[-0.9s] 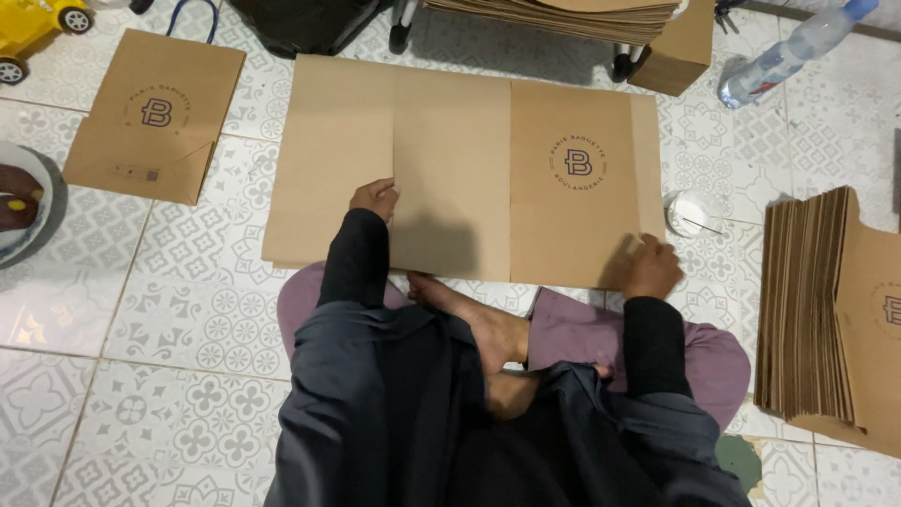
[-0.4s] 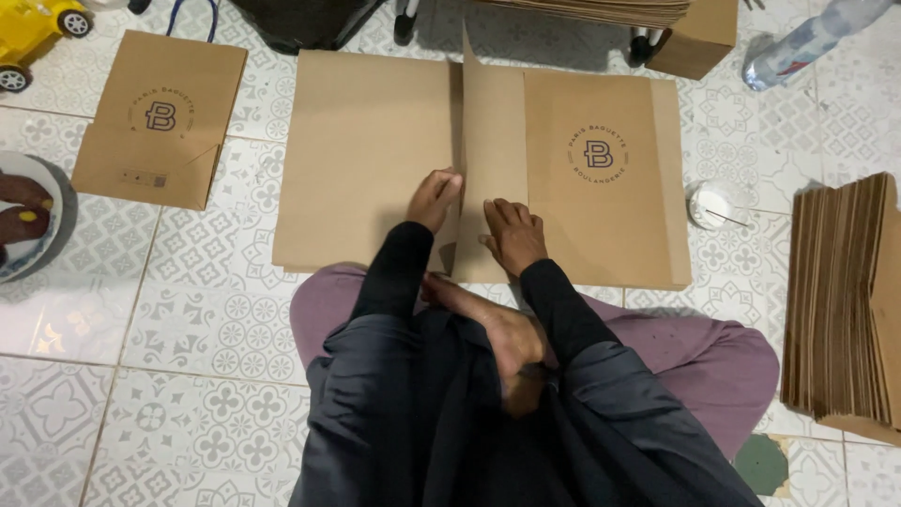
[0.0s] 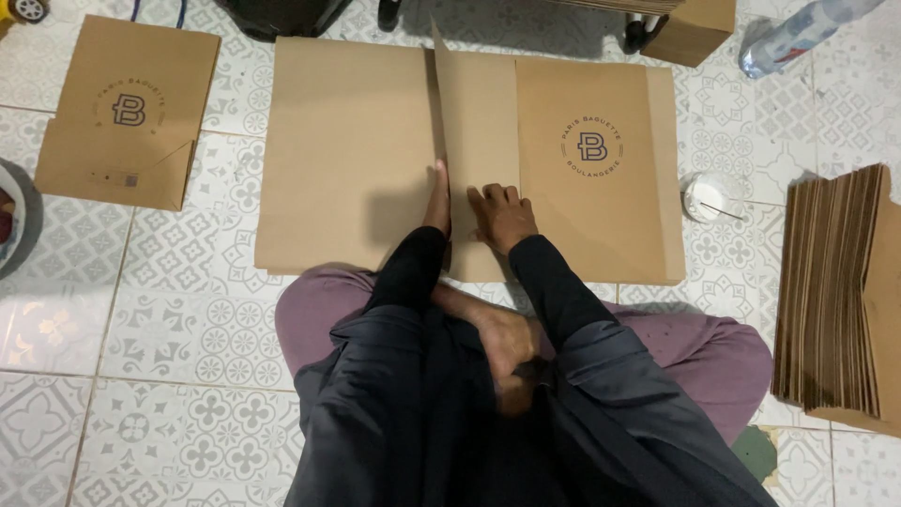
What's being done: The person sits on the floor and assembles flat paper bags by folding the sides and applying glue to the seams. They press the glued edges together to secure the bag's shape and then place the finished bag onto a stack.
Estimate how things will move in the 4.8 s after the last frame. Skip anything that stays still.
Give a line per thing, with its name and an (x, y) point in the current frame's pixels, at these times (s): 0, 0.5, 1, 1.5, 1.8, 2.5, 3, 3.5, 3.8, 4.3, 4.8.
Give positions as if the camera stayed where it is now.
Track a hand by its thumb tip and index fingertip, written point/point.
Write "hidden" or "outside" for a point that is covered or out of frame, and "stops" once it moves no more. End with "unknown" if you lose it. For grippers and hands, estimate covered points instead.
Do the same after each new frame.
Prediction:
left hand: (441, 139)/(448, 155) (445, 124)/(445, 133) (485, 163)/(470, 142) (512, 198)/(487, 166) (512, 193)/(487, 158) (506, 118)/(477, 85) (505, 100)/(477, 68) (510, 105)/(480, 67) (510, 108)/(480, 68) (507, 111)/(481, 76) (518, 172)/(493, 135)
right hand: (476, 235)/(469, 192) (467, 231)/(465, 187) (483, 216)/(489, 189) (524, 208)/(528, 178) (516, 215)/(521, 187) (515, 215)/(519, 191) (513, 208)/(515, 183) (510, 210)/(514, 179) (508, 213)/(512, 174) (506, 221)/(511, 173) (523, 240)/(519, 176)

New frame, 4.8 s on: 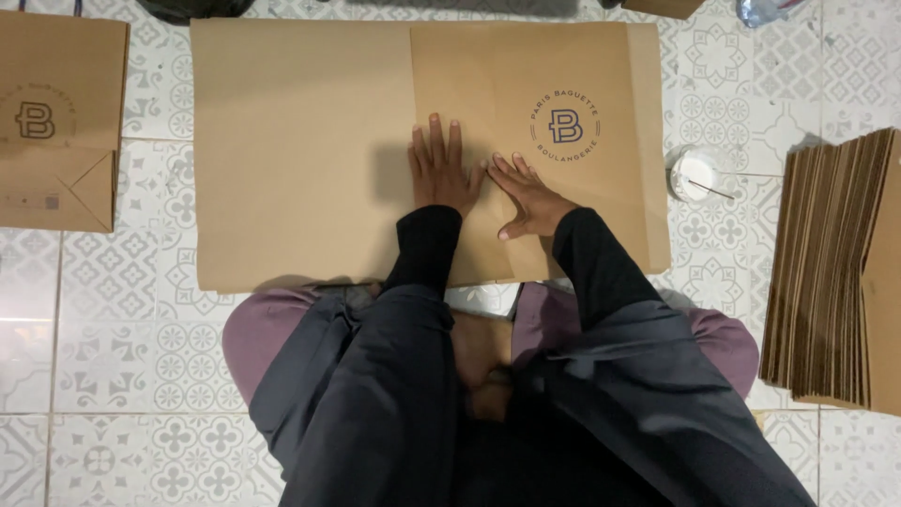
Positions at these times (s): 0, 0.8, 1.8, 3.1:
left hand: (485, 162)/(455, 122) (486, 209)/(465, 174) (503, 288)/(484, 257) (431, 284)/(433, 261)
right hand: (493, 238)/(486, 166) (496, 196)/(485, 152) (514, 171)/(514, 130) (731, 200)/(734, 202)

